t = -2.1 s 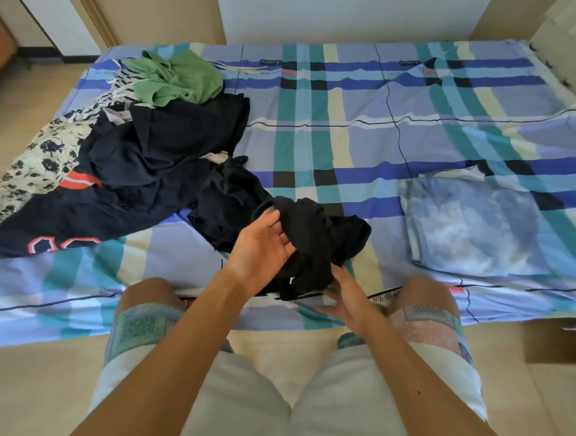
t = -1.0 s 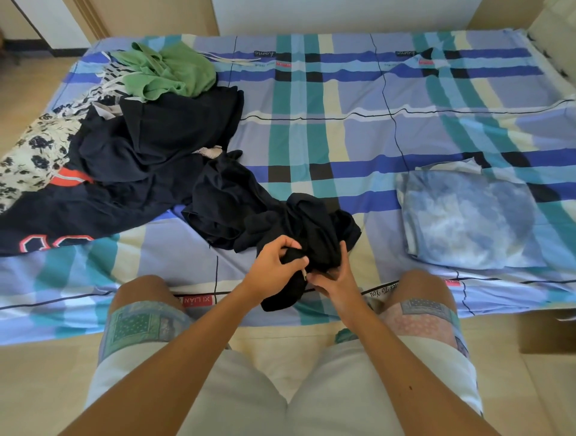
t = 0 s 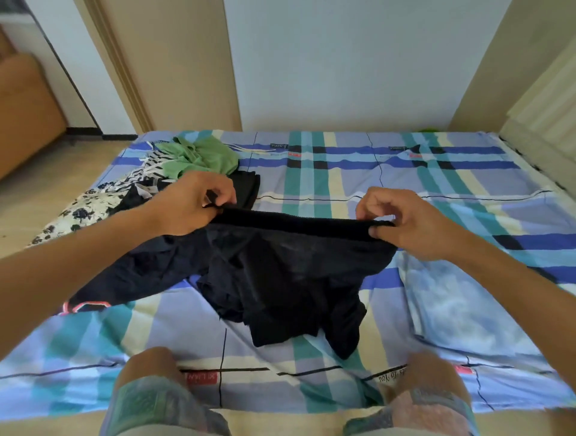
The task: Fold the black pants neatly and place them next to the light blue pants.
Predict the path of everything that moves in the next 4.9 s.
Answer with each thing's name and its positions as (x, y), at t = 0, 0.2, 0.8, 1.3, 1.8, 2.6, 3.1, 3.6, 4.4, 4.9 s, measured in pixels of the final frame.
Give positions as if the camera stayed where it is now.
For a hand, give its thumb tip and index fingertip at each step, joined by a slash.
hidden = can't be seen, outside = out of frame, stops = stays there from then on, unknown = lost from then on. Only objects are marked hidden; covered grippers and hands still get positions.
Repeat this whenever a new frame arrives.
black pants: (292, 270) (293, 274) (298, 273) (298, 260) (294, 268) (288, 240) (244, 26) outside outside outside
left hand: (214, 208)/(213, 206) (207, 216)/(196, 208) (239, 239)/(228, 249) (247, 191)/(235, 198) (302, 158)/(281, 176) (261, 153)/(250, 114) outside outside unknown
right hand: (377, 231)/(386, 220) (374, 230)/(362, 245) (375, 212)/(388, 213) (377, 197)/(364, 192) (296, 195)/(281, 171) (251, 131)/(271, 126) outside unknown

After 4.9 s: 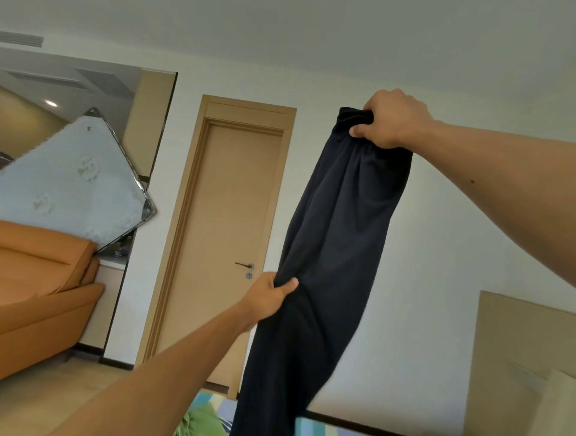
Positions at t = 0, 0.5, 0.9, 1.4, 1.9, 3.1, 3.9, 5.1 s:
black pants: (315, 301) (270, 328) (236, 396) (231, 419) (207, 410) outside outside outside
left hand: (299, 278)/(300, 285) (247, 310)/(231, 326) (193, 369)/(184, 364) (184, 380)/(168, 382) (104, 373)/(101, 365) outside outside outside
right hand: (351, 129)/(371, 129) (391, 241)/(408, 247) (401, 333)/(419, 348) (390, 364)/(405, 380) (409, 393)/(421, 403) outside outside outside

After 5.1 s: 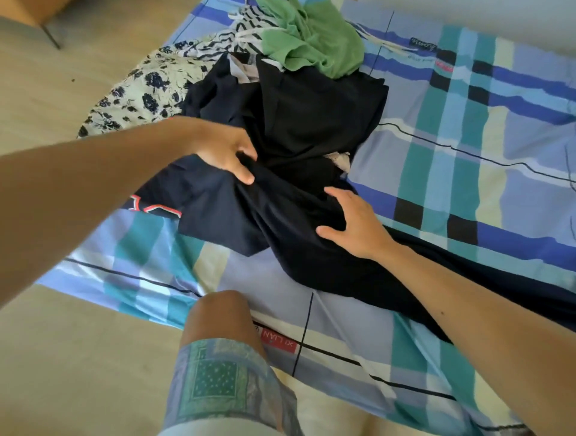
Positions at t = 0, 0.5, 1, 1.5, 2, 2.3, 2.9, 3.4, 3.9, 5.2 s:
black pants: (324, 252) (334, 238) (319, 260) (410, 288) (430, 291) (434, 287) (448, 290) (454, 292) (419, 220) (415, 319)
left hand: (251, 182)/(248, 173) (189, 178)/(202, 166) (218, 146)/(222, 154) (397, 164)/(406, 180) (376, 260)/(382, 240) (382, 287)/(396, 255) (419, 324)/(425, 293) (436, 331)/(433, 306) (398, 330)/(400, 311) (375, 289)/(354, 248)
right hand: (317, 227)/(326, 190) (316, 180)/(329, 194) (271, 200)/(280, 186) (374, 189)/(365, 174) (429, 275)/(429, 264) (441, 280)/(444, 275) outside outside (392, 268)/(395, 223) (486, 370)/(496, 353)

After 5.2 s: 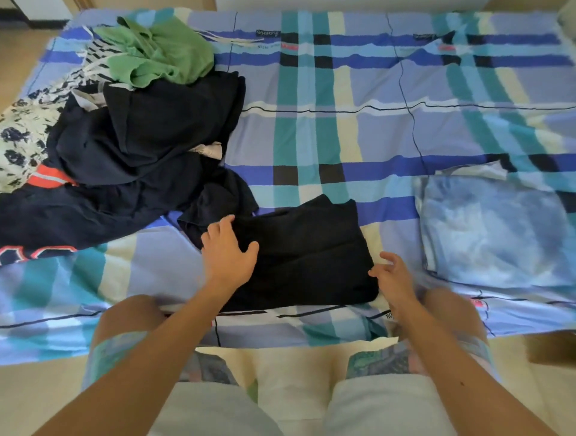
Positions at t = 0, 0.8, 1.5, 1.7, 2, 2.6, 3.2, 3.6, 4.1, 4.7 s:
black pants: (301, 256) (313, 250) (299, 253) (309, 256) (325, 256) (275, 261) (284, 273) (285, 267) (280, 274) (277, 267)
left hand: (254, 244)/(228, 218) (339, 186)/(334, 186) (271, 268)/(257, 235) (289, 272)/(280, 239) (322, 290)/(315, 266) (256, 247)/(231, 234) (303, 226)/(304, 208) (308, 205)/(304, 208) (312, 212)/(306, 215) (305, 194)/(301, 200)
right hand: (371, 274)/(377, 259) (380, 289)/(391, 289) (341, 265)/(353, 249) (362, 268)/(370, 250) (383, 264)/(384, 241) (279, 297)/(282, 269) (316, 305)/(321, 297) (322, 319)/(335, 321) (325, 293)/(329, 286) (319, 315)/(327, 322)

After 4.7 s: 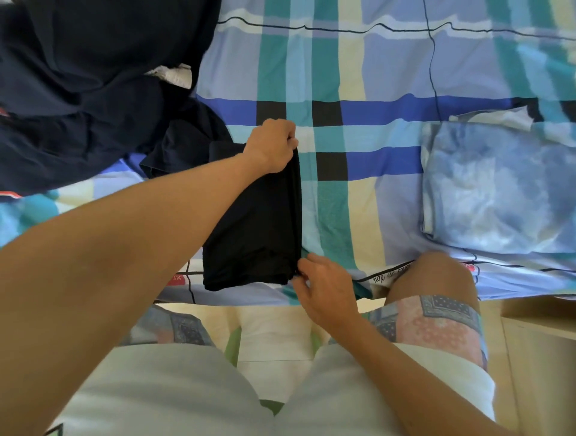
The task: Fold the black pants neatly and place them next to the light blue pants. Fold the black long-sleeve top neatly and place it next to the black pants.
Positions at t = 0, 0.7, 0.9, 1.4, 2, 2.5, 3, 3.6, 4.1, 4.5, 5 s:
black pants: (256, 223) (259, 216) (259, 216) (289, 200) (464, 188) (477, 171) (488, 186) stops
black and beige long-sleeve top: (95, 45) (95, 45) (95, 45) (95, 45) (95, 45) (95, 45) (95, 45) (95, 45) (95, 45) (112, 44) (120, 56)
left hand: (292, 138)/(286, 145) (240, 229)/(213, 195) (234, 217)/(207, 217) (283, 199)/(284, 200) (478, 198)/(447, 188) (482, 212)/(494, 168) (278, 213)/(254, 182) (199, 232)/(186, 217) (156, 164)/(149, 142) (73, 139)/(70, 125) (136, 149)/(142, 128)
right hand: (300, 276)/(308, 285) (271, 231)/(288, 202) (270, 229)/(302, 205) (322, 209)/(322, 172) (521, 210)/(549, 178) (472, 218)/(521, 173) (337, 208)/(364, 157) (247, 228)/(257, 195) (247, 218)/(253, 195) (256, 222)/(263, 202) (214, 226)/(231, 178)

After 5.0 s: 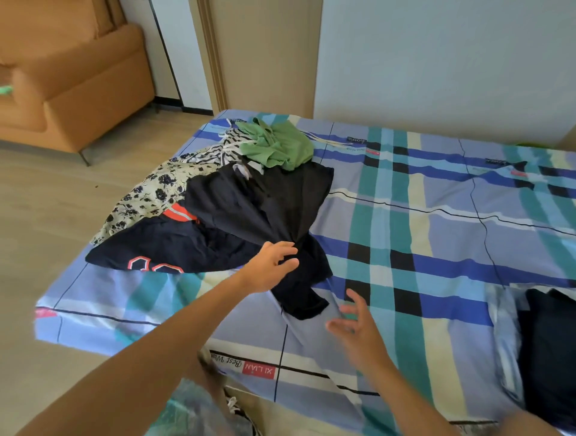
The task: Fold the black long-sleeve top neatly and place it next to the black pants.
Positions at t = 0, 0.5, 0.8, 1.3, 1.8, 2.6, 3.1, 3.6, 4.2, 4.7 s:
black and beige long-sleeve top: (265, 202) (290, 242) (292, 246) (311, 274) (338, 303) (363, 172) (343, 272) (349, 308) (331, 314) (332, 321)
left hand: (296, 261)/(296, 249) (378, 328)/(386, 329) (333, 299)/(288, 289) (358, 342)/(378, 327) (364, 300)/(350, 312) (422, 84)/(434, 77) (350, 192)/(368, 191) (396, 256)/(402, 246) (397, 224)/(399, 214) (344, 188)/(365, 214)
right hand: (325, 324)/(342, 292) (371, 330)/(368, 328) (342, 379)/(342, 355) (398, 306)/(390, 297) (393, 361)/(403, 317) (496, 236)/(517, 219) (450, 236)/(447, 222) (453, 194)/(439, 195) (381, 310)/(386, 255) (375, 285)/(363, 280)

